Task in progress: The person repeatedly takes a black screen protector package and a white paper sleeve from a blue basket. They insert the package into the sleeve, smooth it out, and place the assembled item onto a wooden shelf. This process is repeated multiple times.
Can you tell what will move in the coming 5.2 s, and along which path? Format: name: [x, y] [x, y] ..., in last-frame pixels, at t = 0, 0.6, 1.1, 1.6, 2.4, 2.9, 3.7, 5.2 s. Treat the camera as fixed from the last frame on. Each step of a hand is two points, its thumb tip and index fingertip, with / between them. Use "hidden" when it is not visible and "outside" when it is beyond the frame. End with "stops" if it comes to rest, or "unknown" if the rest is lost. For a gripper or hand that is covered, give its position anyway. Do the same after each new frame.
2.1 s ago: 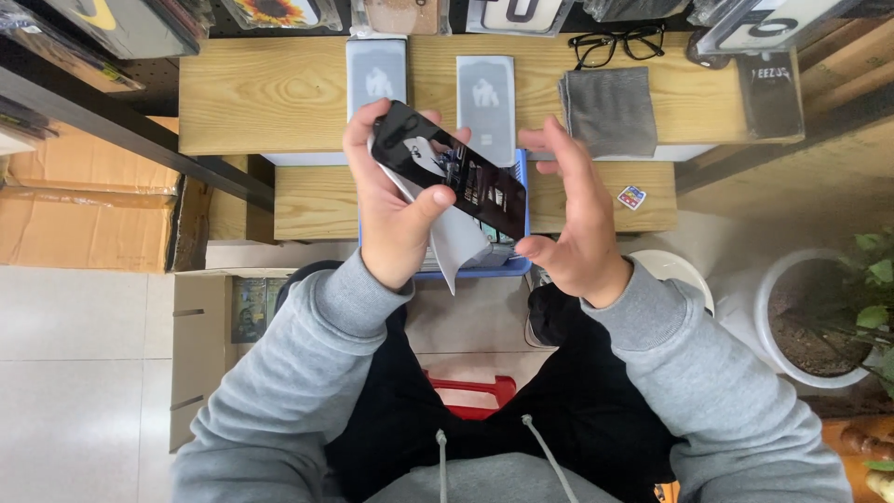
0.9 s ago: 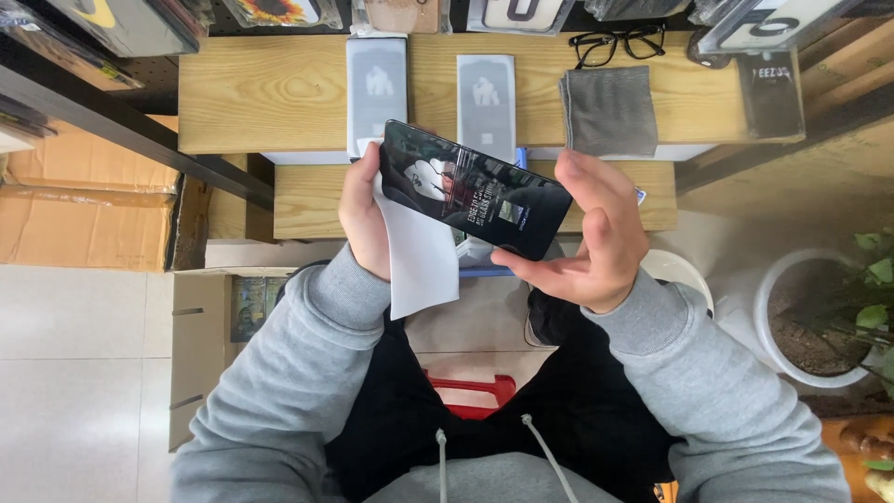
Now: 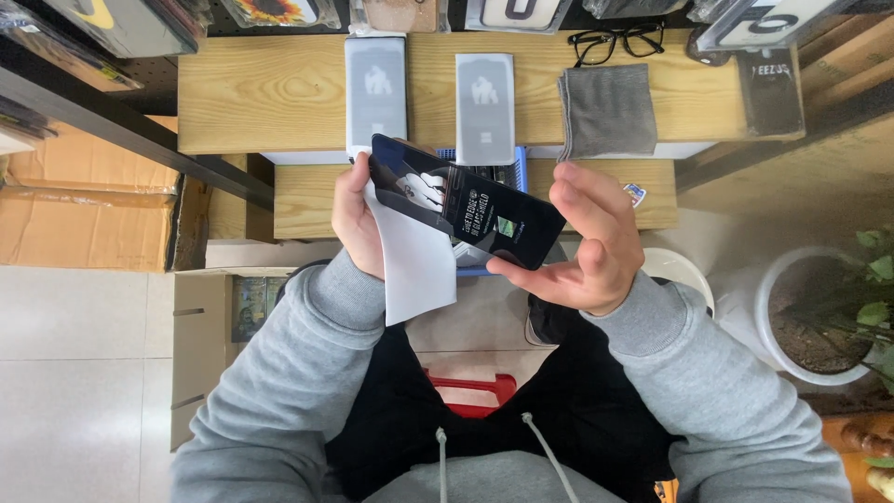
black screen protector: [467, 201] [468, 204] [471, 204] [471, 205] [465, 197] [466, 192] [470, 158] [619, 128]
white paper sleeve: [413, 256] [414, 257] [415, 257] [416, 257] [412, 254] [413, 250] [429, 234] [472, 167]
left hand: [366, 156]/[404, 153] [366, 156]/[395, 155] [370, 152]/[400, 160] [373, 152]/[405, 155] [366, 151]/[393, 144] [364, 151]/[404, 149] [384, 132]/[446, 128] [470, 175]/[470, 176]
right hand: [489, 262]/[595, 245] [490, 264]/[590, 248] [489, 266]/[594, 248] [490, 269]/[591, 251] [489, 253]/[580, 234] [491, 241]/[583, 223] [495, 191]/[530, 127] [538, 191]/[527, 129]

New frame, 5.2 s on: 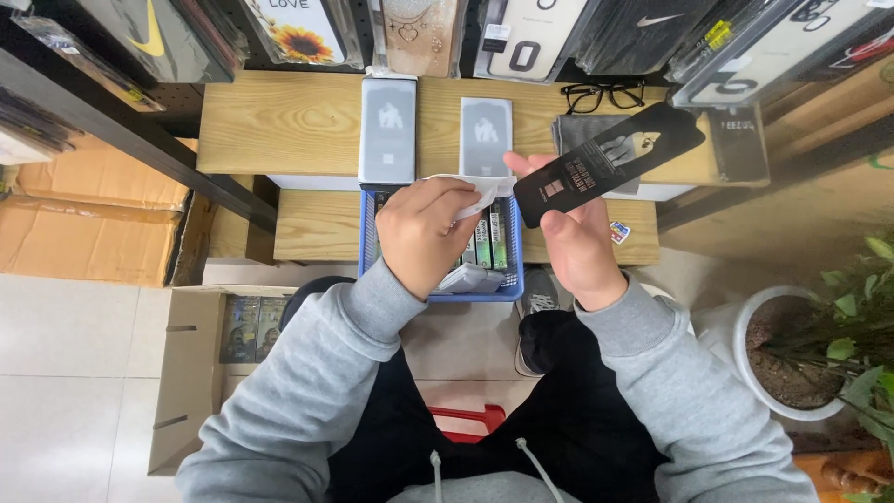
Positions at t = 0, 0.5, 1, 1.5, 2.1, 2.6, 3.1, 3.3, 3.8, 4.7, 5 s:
black screen protector: [608, 163] [587, 164] [540, 162] [499, 180] hidden hidden hidden hidden hidden hidden hidden
white paper sleeve: [478, 193] [489, 204] [476, 230] [474, 248] [459, 221] [490, 192] [508, 233] [483, 213] [387, 130] [389, 123] [388, 119]
left hand: [476, 200]/[476, 201] [493, 215]/[494, 206] [492, 209]/[454, 232] [493, 203]/[490, 203] [447, 161]/[454, 168] [458, 185]/[460, 204] [502, 216]/[483, 228] [478, 196]/[462, 194] [388, 133]/[361, 109] [418, 149]/[377, 114] [436, 154]/[387, 105]
right hand: [539, 214]/[528, 161] [528, 212]/[512, 170] [571, 179]/[639, 105] [531, 191]/[534, 172] [455, 275]/[451, 285] [453, 272]/[452, 285] [539, 171]/[520, 195] [560, 146]/[537, 172] [470, 171]/[511, 140] [502, 176]/[517, 168] [511, 177]/[515, 181]

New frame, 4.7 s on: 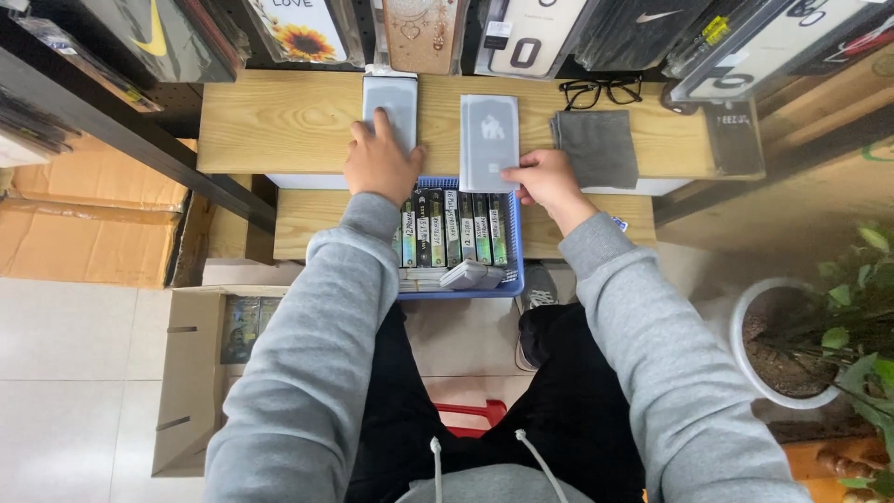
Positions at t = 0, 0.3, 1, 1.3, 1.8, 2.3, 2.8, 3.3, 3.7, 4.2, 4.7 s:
black screen protector: hidden hidden hidden [512, 111] [523, 113] [580, 124] [537, 178] [498, 201] [495, 194] [459, 151] [485, 184]
white paper sleeve: [489, 144] [499, 146] [511, 169] [520, 162] [534, 152] [555, 182] [537, 136] [489, 124] [485, 117] [452, 82] [469, 122]
left hand: [419, 147]/[378, 114] [438, 152]/[389, 105] [481, 147]/[533, 170] [480, 174]/[522, 181] [514, 179]/[551, 168] [522, 249]/[581, 256] [493, 169]/[580, 200] [461, 166]/[535, 181] [463, 158]/[523, 168] [413, 122]/[484, 124] [450, 146]/[503, 136]
right hand: [503, 174]/[517, 165] [512, 174]/[517, 178] [467, 234]/[474, 256] [485, 226]/[483, 232] [560, 126]/[518, 121] [637, 59]/[575, 67] [597, 80]/[539, 106] [548, 157]/[517, 98] [532, 192]/[503, 125] [484, 274]/[439, 218] [500, 238]/[460, 185]

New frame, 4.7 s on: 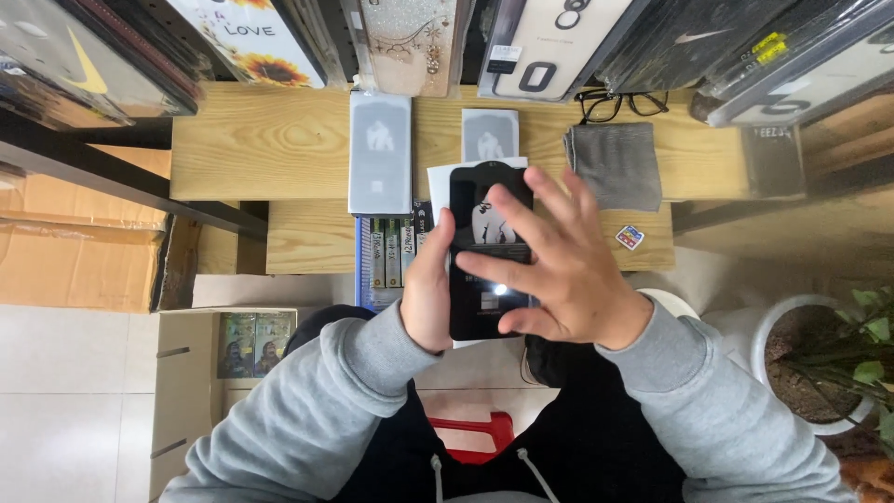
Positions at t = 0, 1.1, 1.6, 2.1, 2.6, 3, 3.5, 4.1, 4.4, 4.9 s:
black screen protector: [489, 251] [470, 224] [491, 249] [516, 274] [509, 262] [502, 254] [449, 206] [411, 186] [467, 219] [488, 239]
white paper sleeve: [467, 251] [422, 171] [460, 202] [496, 219] [479, 219] [457, 204] [441, 216] [404, 197] [440, 242] [458, 254]
left hand: [447, 208]/[511, 192] [414, 189]/[501, 188] [447, 209]/[521, 199] [487, 230]/[552, 267] [481, 230]/[538, 235] [462, 212]/[525, 222] [397, 181]/[491, 179] [353, 169]/[421, 126] [416, 195]/[497, 177] [441, 204]/[483, 167]
right hand: [506, 331]/[459, 260] [479, 385]/[422, 324] [501, 331]/[452, 267] [545, 285]/[509, 200] [558, 254]/[554, 158] [570, 263]/[557, 157] [553, 323]/[498, 224] [548, 362]/[480, 269] [544, 404]/[481, 311] [551, 423]/[485, 339]

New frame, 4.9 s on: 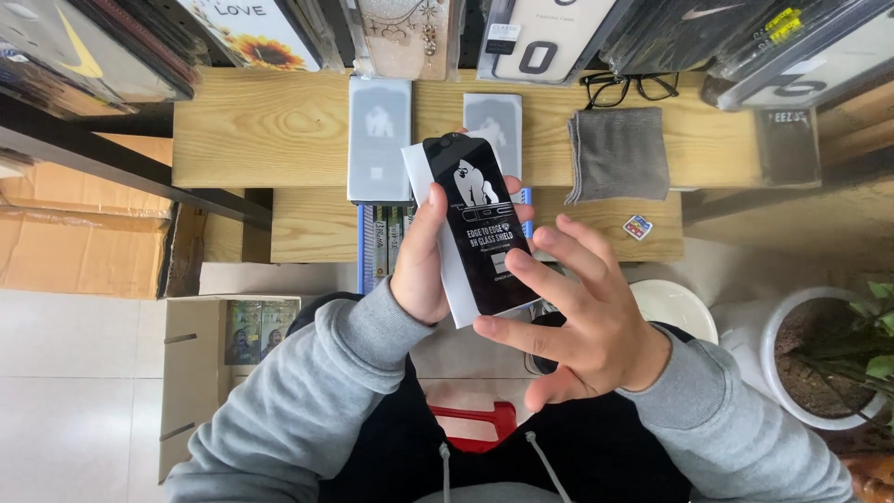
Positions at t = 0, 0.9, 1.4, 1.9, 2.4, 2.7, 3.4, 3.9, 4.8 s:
black screen protector: [483, 225] [448, 214] [457, 214] [483, 225] [506, 243] [505, 241] [521, 252] [541, 258] [586, 239]
white paper sleeve: [453, 240] [444, 232] [439, 232] [453, 238] [478, 243] [480, 241] [498, 248] [518, 255] [497, 225]
left hand: [434, 189]/[479, 152] [384, 171]/[487, 177] [396, 178]/[440, 134] [461, 195]/[476, 167] [510, 241]/[489, 155] [513, 253]/[486, 157] [521, 280]/[503, 164] [561, 330]/[531, 185] [527, 253]/[493, 154]
right hand: [542, 412]/[478, 326] [559, 394]/[509, 297] [554, 391]/[501, 299] [543, 402]/[490, 313] [551, 370]/[500, 281] [566, 376]/[520, 281] [574, 356]/[522, 269] [593, 302]/[579, 218] [652, 202]/[557, 172]

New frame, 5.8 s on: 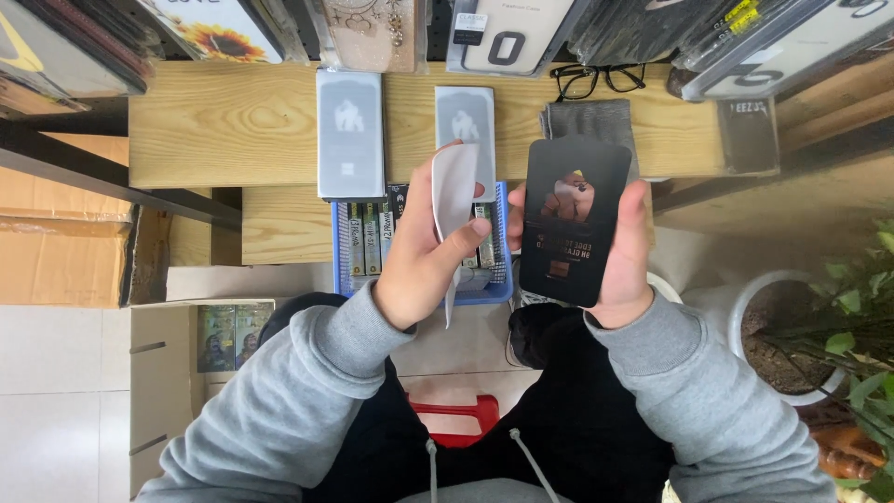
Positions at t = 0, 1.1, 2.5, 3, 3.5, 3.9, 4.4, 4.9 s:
black screen protector: [573, 222] [574, 221] [575, 222] [574, 226] [588, 229] [602, 225] [625, 198] [618, 192]
white paper sleeve: [453, 212] [453, 211] [454, 211] [455, 211] [490, 219] [496, 222] [480, 216] [477, 211]
left hand: [482, 221]/[461, 150] [476, 213]/[465, 160] [474, 208]/[467, 163] [473, 208]/[468, 161] [473, 211]/[490, 199] [489, 225]/[496, 225] [475, 213]/[479, 209] [459, 215]/[476, 206]
right hand: [641, 188]/[535, 187] [642, 180]/[533, 178] [645, 188]/[519, 197] [638, 199]/[519, 198] [653, 241]/[553, 192] [673, 251]/[602, 159] [713, 205]/[723, 130] [709, 189]/[685, 131]

